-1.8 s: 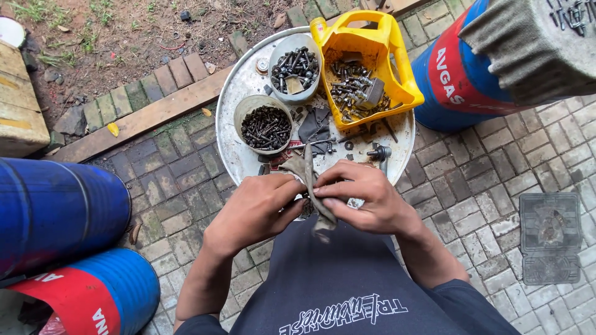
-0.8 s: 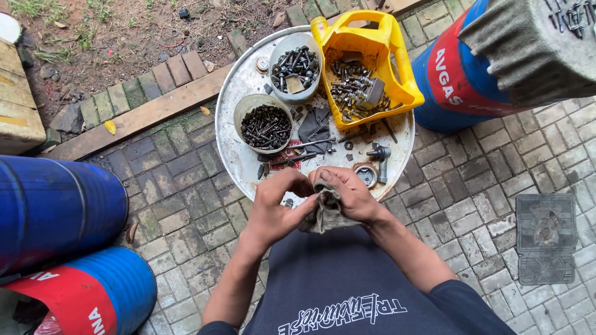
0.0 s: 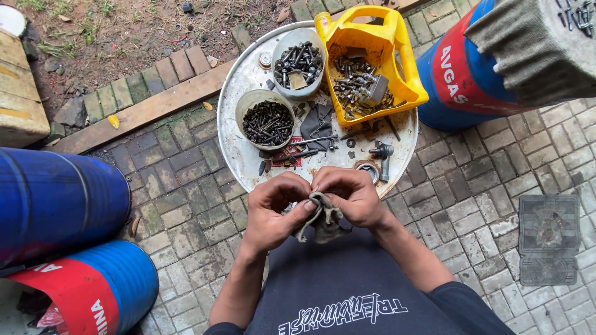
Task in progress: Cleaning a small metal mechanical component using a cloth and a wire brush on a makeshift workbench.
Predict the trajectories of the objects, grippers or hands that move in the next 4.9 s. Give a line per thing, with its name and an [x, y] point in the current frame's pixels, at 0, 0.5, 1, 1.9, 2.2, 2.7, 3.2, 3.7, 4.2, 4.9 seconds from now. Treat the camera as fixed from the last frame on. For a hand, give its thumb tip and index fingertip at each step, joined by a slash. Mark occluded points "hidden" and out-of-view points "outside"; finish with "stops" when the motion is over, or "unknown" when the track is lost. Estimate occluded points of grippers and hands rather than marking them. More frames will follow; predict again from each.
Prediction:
grey cloth rag: [322, 218] [319, 222] [322, 227] [321, 219] [316, 209] [314, 200] [312, 199] [319, 206] [318, 200] [318, 169]
small metal bolt: hidden hidden hidden [318, 202] [311, 189] [303, 187] [299, 179] [305, 185] stops
left hand: [313, 201]/[308, 196] [315, 210]/[311, 203] [312, 213]/[310, 208] [304, 191]/[307, 187] [303, 194]/[304, 186] [303, 187]/[304, 176] [298, 180]/[299, 175] [306, 187]/[306, 183] stops
right hand: [318, 199]/[316, 194] [322, 201]/[318, 203] [321, 204]/[318, 207] [323, 198]/[320, 200] [320, 192]/[318, 190] [312, 185]/[306, 184] [321, 189]/[319, 185] [313, 189]/[313, 185] [316, 192]/[314, 192] [327, 189]/[328, 187]

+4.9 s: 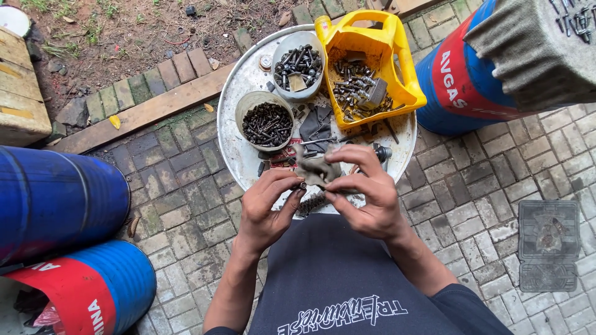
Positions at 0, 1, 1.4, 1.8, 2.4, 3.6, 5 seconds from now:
grey cloth rag: [318, 168] [315, 175] [327, 175] [315, 202] [312, 209] [332, 173] [333, 185]
small metal bolt: [302, 186] [307, 192] [306, 201] [311, 185] [304, 187] [307, 198] [316, 195]
left hand: [303, 187]/[306, 180] [306, 193]/[311, 192] [307, 199]/[313, 209] [310, 185]/[314, 181] [303, 187]/[305, 185] [302, 195]/[307, 204] [315, 198]/[317, 196]
right hand: [326, 189]/[327, 187] [316, 193]/[312, 195] [315, 201]/[311, 203] [317, 185]/[312, 185] [316, 190]/[311, 190] [315, 197]/[310, 198] [324, 192]/[320, 195]

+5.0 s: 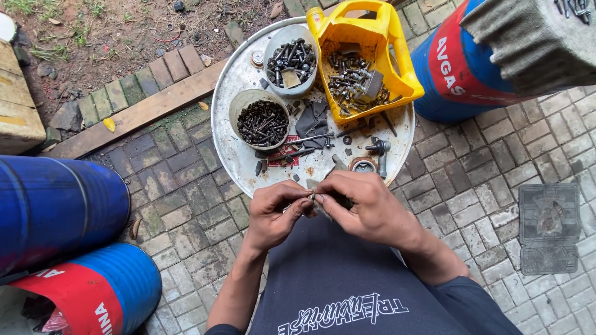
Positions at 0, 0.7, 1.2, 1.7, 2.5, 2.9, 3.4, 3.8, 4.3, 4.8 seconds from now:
grey cloth rag: [328, 189] [330, 194] [334, 197] [340, 201] [331, 199] [317, 145] [328, 145] stops
small metal bolt: [312, 196] [312, 198] [314, 199] [316, 196] [311, 200] [269, 188] [274, 203] [318, 206] [366, 192] [393, 171]
small dark sandpaper scrap: [296, 178] [296, 178] [296, 178] [296, 178] [296, 178] [296, 178] [297, 182] [331, 218] [393, 194] [437, 166]
left hand: [311, 199]/[313, 196] [308, 197]/[311, 196] [311, 204]/[310, 197] [316, 201]/[314, 201] [310, 207]/[310, 207] [267, 189]/[263, 190] [274, 205]/[269, 201] [317, 208]/[314, 208] [366, 194]/[367, 198] [391, 174]/[392, 178]
right hand: [320, 193]/[316, 196] [316, 196]/[317, 197] [321, 190]/[321, 194] [321, 195]/[322, 198] [319, 178]/[321, 184] [308, 144]/[310, 142] [296, 181]/[297, 177] [330, 211]/[331, 210] [370, 191]/[372, 193] [409, 179]/[415, 179]

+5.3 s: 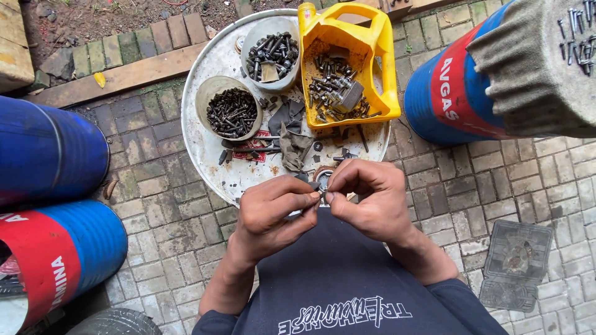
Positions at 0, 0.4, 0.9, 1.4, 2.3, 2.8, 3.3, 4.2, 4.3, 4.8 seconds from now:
small metal bolt: [319, 192] [313, 190] [309, 186] [311, 191] [309, 192] [309, 187] [301, 180] [308, 192] [307, 192] [312, 193]
small dark sandpaper scrap: [326, 194] [320, 195] [309, 203] [310, 204] [310, 198] [311, 193] [304, 185] [306, 199] [305, 199] [310, 199]
left hand: [321, 198]/[317, 205] [309, 188]/[310, 192] [306, 190]/[306, 187] [308, 196]/[307, 191] [308, 196]/[308, 194] [307, 190]/[307, 187] [302, 183]/[298, 183] [309, 189]/[306, 199] [310, 190]/[306, 200] [313, 193]/[310, 204]
right hand: [324, 194]/[329, 194] [325, 186]/[320, 185] [317, 194]/[317, 187] [315, 197]/[316, 193] [313, 197]/[317, 194] [313, 195]/[319, 188] [305, 182]/[304, 179] [312, 196]/[315, 196] [311, 196]/[314, 194] [316, 196]/[319, 195]

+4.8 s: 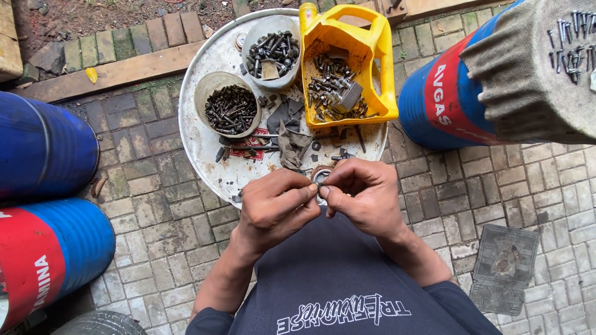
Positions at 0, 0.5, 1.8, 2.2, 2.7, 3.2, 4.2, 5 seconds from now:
small dark sandpaper scrap: [321, 187] [321, 188] [335, 189] [326, 195] [338, 182] [327, 194] stops
right hand: [320, 191]/[323, 189] [322, 192]/[324, 192] [335, 189]/[340, 190] [326, 195]/[330, 198] [339, 182]/[344, 183] [327, 193]/[332, 195] [332, 189]/[336, 191] [326, 194]/[331, 195]

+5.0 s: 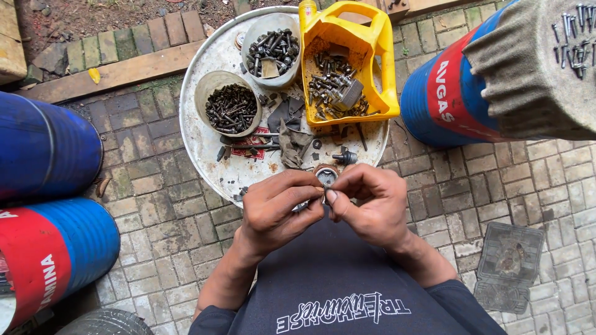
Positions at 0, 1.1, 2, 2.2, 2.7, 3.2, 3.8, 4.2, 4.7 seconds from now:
small dark sandpaper scrap: [329, 192] [331, 187] [324, 184] [338, 169] [327, 180] [327, 180] [329, 183] [326, 182] [334, 185]
right hand: [325, 192]/[330, 193] [333, 186]/[338, 189] [326, 183]/[331, 186] [337, 169]/[344, 172] [328, 180]/[333, 182] [329, 178]/[334, 182] [330, 184]/[333, 179] [327, 182]/[331, 180] [335, 184]/[341, 183]

